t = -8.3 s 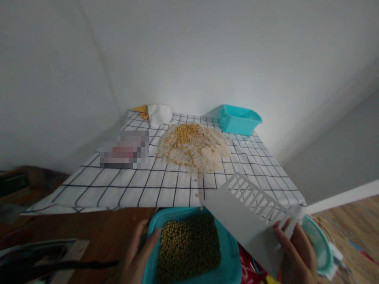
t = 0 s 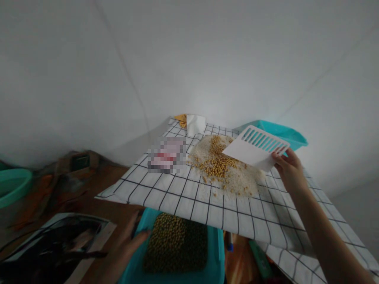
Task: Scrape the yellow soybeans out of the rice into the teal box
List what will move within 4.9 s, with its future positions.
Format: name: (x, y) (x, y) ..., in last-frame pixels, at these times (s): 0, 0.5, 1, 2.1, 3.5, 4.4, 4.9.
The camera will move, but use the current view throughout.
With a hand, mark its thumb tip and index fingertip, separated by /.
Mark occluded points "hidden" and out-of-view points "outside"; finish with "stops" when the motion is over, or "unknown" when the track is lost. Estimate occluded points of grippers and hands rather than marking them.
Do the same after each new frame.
white slotted plastic scraper: (256, 148) (239, 150) (235, 161) (254, 190) (255, 202) (268, 198) (274, 203)
teal box of beans: hidden (213, 257) hidden (206, 266) (213, 271) stops
loose yellow soybeans: (217, 164) (214, 165) (212, 175) (212, 192) (212, 197) (211, 191) (212, 191)
right hand: (273, 154)/(274, 148) (256, 153)/(256, 150) (254, 161)/(252, 156) (278, 204)/(278, 197) (280, 216)/(282, 212) (294, 214)/(297, 212) (300, 219)/(302, 216)

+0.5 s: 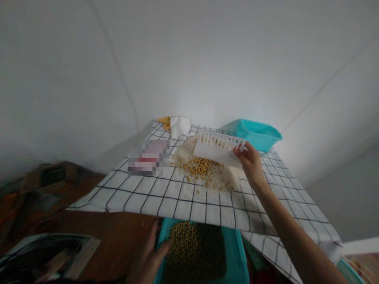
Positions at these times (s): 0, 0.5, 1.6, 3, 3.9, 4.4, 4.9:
white slotted plastic scraper: (219, 149) (215, 159) (233, 184) (234, 196) (246, 191) (252, 195) (251, 202)
teal box of beans: (200, 256) hidden (192, 266) (199, 269) stops
loose yellow soybeans: (198, 166) (196, 175) (196, 192) (197, 196) (196, 190) stops
right hand: (234, 151)/(234, 148) (231, 158)/(230, 154) (253, 195)/(254, 188) (255, 205)/(257, 202) (267, 202)/(270, 200) (273, 206)/(275, 203) (272, 211)/(275, 209)

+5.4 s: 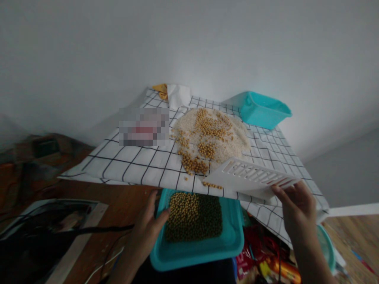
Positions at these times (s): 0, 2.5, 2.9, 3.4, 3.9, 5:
white slotted plastic scraper: (251, 177) (235, 138) (242, 147) (280, 167) (283, 180) (270, 183)
teal box of beans: (198, 227) (198, 218) (197, 221) (201, 224) (201, 225) (200, 228)
loose yellow soybeans: (195, 164) (197, 155) stops
right hand: (272, 187)/(275, 185) (255, 143)/(256, 140) (264, 154)/(264, 150) (299, 180)/(302, 177) (304, 195)/(307, 192) (293, 198)/(295, 193)

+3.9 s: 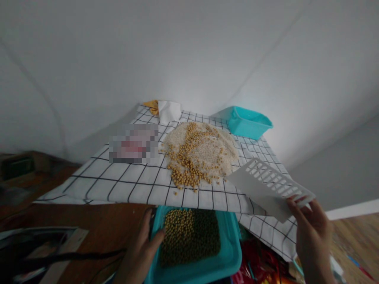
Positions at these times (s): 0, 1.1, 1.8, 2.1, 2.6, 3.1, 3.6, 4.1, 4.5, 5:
white slotted plastic scraper: (270, 189) (258, 192) (245, 188) (231, 182) (230, 182) (220, 183) (216, 186) (225, 187) (234, 175) (225, 180)
left hand: (158, 221)/(154, 207) (158, 221)/(151, 209) (157, 221)/(151, 208) (156, 221)/(149, 208) (156, 222)/(150, 206) (153, 221)/(147, 207) (153, 221)/(148, 206) (153, 221)/(147, 206) (152, 221)/(145, 207) (152, 222)/(145, 208)
right hand: (289, 202)/(292, 198) (279, 206)/(281, 200) (266, 199)/(267, 194) (252, 191)/(253, 185) (250, 190)/(250, 183) (242, 190)/(242, 183) (239, 192)/(239, 186) (247, 192)/(248, 186) (253, 183)/(255, 181) (246, 187)/(248, 180)

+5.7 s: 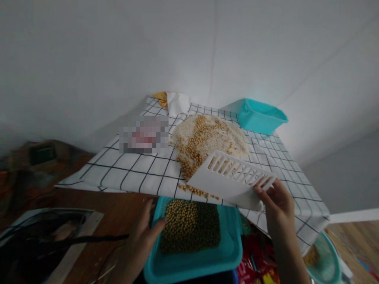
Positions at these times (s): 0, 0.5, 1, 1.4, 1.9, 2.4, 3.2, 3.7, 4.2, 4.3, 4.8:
white slotted plastic scraper: (232, 180) (230, 184) (228, 186) (241, 176) (247, 164) (222, 166) (222, 177) (230, 175) (227, 176) (232, 173) (214, 166)
loose yellow soybeans: (190, 165) (190, 163) (190, 162) (191, 163) (193, 163) (189, 171) (184, 186) (183, 185) (176, 182) stops
right hand: (254, 187)/(255, 180) (255, 190)/(256, 184) (254, 190)/(255, 184) (264, 183)/(266, 182) (265, 176)/(268, 176) (243, 175)/(245, 171) (245, 183)/(246, 176) (253, 183)/(255, 176) (251, 184)/(252, 179) (254, 182)/(256, 178) (236, 176)/(237, 172)

